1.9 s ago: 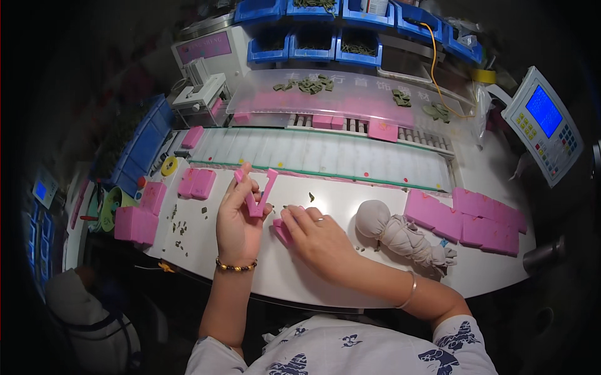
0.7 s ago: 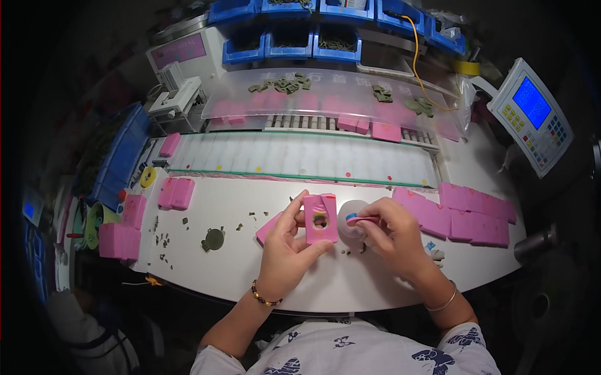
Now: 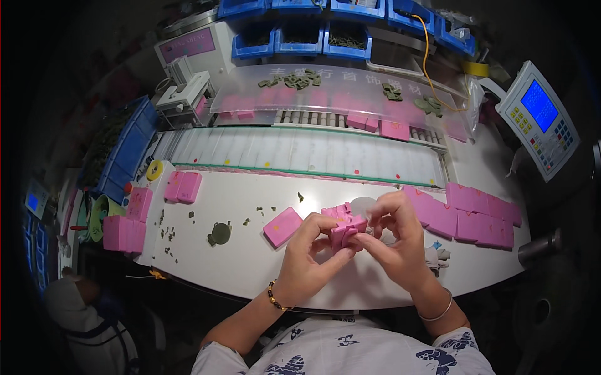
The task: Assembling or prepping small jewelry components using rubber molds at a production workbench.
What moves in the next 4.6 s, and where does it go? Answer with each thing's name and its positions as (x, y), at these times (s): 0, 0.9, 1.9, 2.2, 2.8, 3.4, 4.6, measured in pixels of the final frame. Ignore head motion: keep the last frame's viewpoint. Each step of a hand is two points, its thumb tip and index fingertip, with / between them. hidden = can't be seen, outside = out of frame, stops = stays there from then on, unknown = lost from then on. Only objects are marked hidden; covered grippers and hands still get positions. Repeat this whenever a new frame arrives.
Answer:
pink rubber mold: (340, 227) (353, 228) (354, 249) (355, 248) (349, 242) (345, 261) (263, 209)
left hand: (349, 252)/(344, 227) (349, 243)/(328, 214) (341, 244)/(348, 231) (344, 243)/(348, 228) (343, 246)/(344, 226) (345, 287)/(343, 254) (243, 195)/(233, 190)
right hand: (358, 232)/(364, 220) (361, 224)/(361, 215) (367, 244)/(363, 226) (362, 248)/(362, 228) (351, 251)/(358, 227) (360, 257)/(357, 220) (396, 240)/(395, 223)

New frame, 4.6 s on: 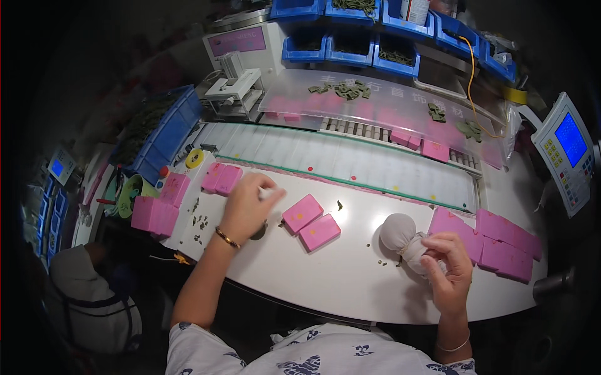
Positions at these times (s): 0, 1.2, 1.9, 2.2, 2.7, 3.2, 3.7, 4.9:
pink rubber mold: (228, 180) (406, 261) (430, 239) (412, 242) (384, 243) (366, 265) (354, 287) (389, 101)
gray cloth powder pouch: (413, 247) (403, 238) stops
green wax ring: hidden hidden hidden hidden (374, 234) (367, 255) (391, 250) hidden
left hand: (281, 196)/(271, 189) (388, 265)/(393, 279) (306, 216)/(301, 214) (314, 218)/(307, 197) (380, 246)/(377, 196) (374, 216)/(373, 238) (376, 238)/(384, 251) (412, 74)/(412, 89)
right hand: (424, 258)/(426, 242) (391, 269)/(393, 232) (458, 227)/(426, 210) (400, 256)/(411, 220) (392, 266)/(409, 223) (382, 258)/(384, 238) (403, 260)/(406, 252) (404, 255)/(404, 241)

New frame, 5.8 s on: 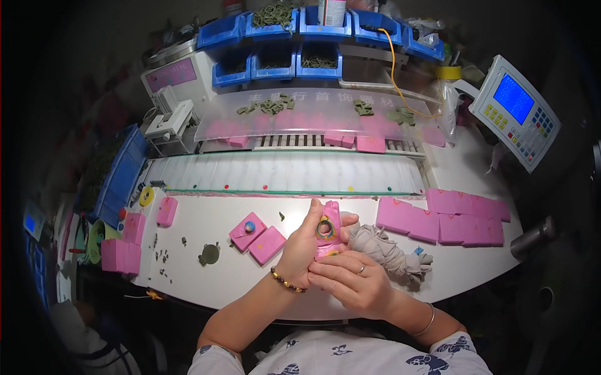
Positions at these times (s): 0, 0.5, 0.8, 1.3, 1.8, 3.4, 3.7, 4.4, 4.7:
pink rubber mold: (328, 234) (299, 245) (311, 257) (288, 228) (219, 215) (306, 234) (318, 243) (328, 247) (329, 238)
pink mold insert with blue plug: (248, 227) (248, 227) (248, 227) (248, 227) (248, 227) (339, 234) (327, 249) (331, 246) (329, 241)
gray cloth powder pouch: (385, 251) (359, 240) (349, 226) (336, 270) (365, 239) stops
left hand: (316, 202)/(353, 222) (283, 205)/(317, 213) (292, 206)/(324, 209) (271, 222)/(304, 202) (208, 209)/(204, 188) (320, 257)/(302, 230) (331, 266)/(320, 239) (328, 260)/(315, 243) (330, 259)/(311, 239)
right hand: (330, 284)/(317, 272) (365, 258)/(350, 219) (360, 250)/(335, 224) (351, 287)/(313, 274) (311, 258)/(287, 224) (345, 240)/(347, 232) (337, 251)/(335, 240) (333, 241)/(337, 246) (337, 230)/(332, 233)

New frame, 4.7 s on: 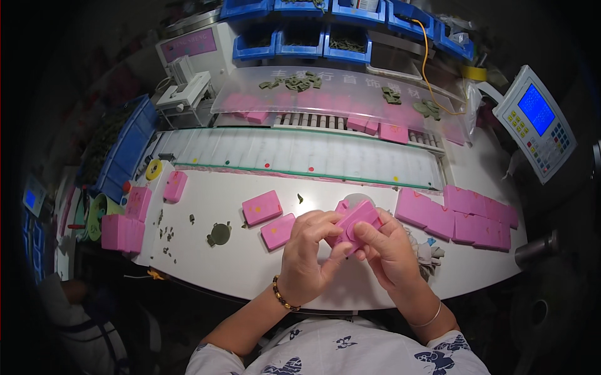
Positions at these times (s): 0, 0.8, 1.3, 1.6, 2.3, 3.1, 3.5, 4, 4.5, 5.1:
pink rubber mold: (262, 207) (262, 207) (262, 207) (262, 207) (262, 207) (262, 207) (262, 207) (262, 207) (262, 207) (261, 189)
pink rubber mold: (355, 224) (333, 255) (349, 256) (363, 257) (353, 253) (370, 290) (281, 154) (221, 143) (204, 141) (204, 141)
left hand: (352, 246)/(337, 224) (342, 243)/(351, 232) (349, 253)/(348, 247) (352, 251)/(356, 243) (336, 241)/(352, 236) (349, 307)/(362, 269) (286, 167)/(275, 152) (234, 151)/(223, 140) (257, 188)/(252, 169) (257, 197)/(248, 184)
right hand: (364, 217)/(357, 219) (365, 251)/(369, 238) (365, 259)/(362, 241) (369, 255)/(374, 243) (367, 250)/(361, 240) (384, 285)/(372, 259) (453, 192)/(462, 166) (525, 170)/(533, 166) (525, 169)/(529, 163) (539, 168)/(537, 160)

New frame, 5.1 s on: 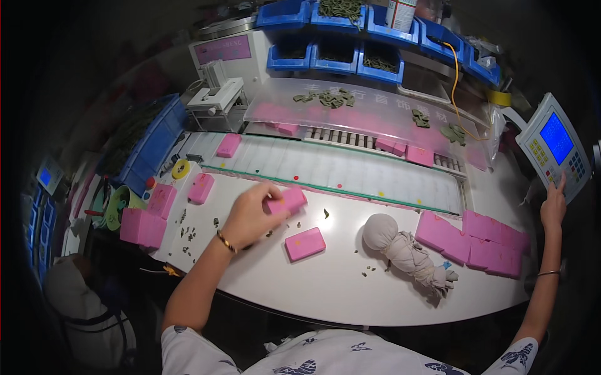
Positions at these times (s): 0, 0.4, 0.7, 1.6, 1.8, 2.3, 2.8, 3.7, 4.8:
pink rubber mold: (286, 202) (257, 148) (223, 148) stops
pink rubber mold: (304, 244) (304, 244) (307, 242) (259, 152) stops
pink rubber mold: (200, 187) (200, 187) (200, 187) (207, 194) (209, 195) (351, 275) (365, 250) (346, 278) (351, 260)
green wax ring: hidden hidden hidden hidden hidden hidden (344, 253) (343, 274) (349, 261)
left hand: (281, 209)/(273, 195) (267, 158)/(252, 149) (316, 239)/(302, 219) (224, 175)/(209, 169) (217, 204)/(204, 198) (352, 299)/(356, 249) (352, 271)/(339, 224) (347, 245)/(351, 260) (337, 216)/(345, 232)
right hand: (554, 195)/(552, 187) (519, 200)/(524, 189) (462, 234)/(465, 220) (376, 296)/(377, 283) (365, 297)/(365, 283) (341, 292)/(351, 257) (384, 252)/(388, 226) (356, 272)/(365, 260) (361, 262)/(376, 255)

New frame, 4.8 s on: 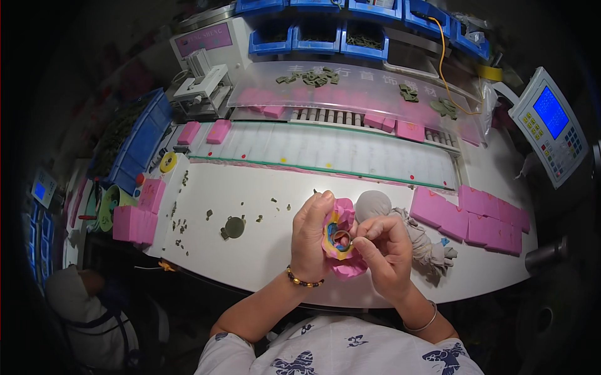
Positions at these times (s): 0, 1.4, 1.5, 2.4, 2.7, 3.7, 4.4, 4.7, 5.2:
pink rubber mold: (342, 239) (347, 253) (338, 246) (358, 207) (365, 225) (335, 232) (338, 261) (332, 201) (322, 220)
gray cloth powder pouch: (407, 232) (407, 232) (407, 232) (407, 232) (407, 232) (387, 220) (372, 240) (365, 251) (368, 263)
green wax ring: (342, 241) (353, 225) (346, 213) hidden hidden hidden hidden hidden hidden
left hand: (326, 195)/(336, 211) (349, 235)/(352, 227) (341, 224)/(344, 215) (375, 161)/(383, 170) (359, 195)/(377, 201) (322, 180)/(351, 197) (328, 196)/(351, 190) (315, 188)/(346, 180) (302, 211)/(318, 189)
right hand: (354, 242)/(369, 234) (381, 227)/(377, 230) (378, 227)/(379, 230) (364, 242)/(373, 210) (370, 243)/(365, 226) (393, 246)/(382, 203) (393, 249)/(362, 230) (377, 267)/(347, 248) (383, 278)/(353, 258)

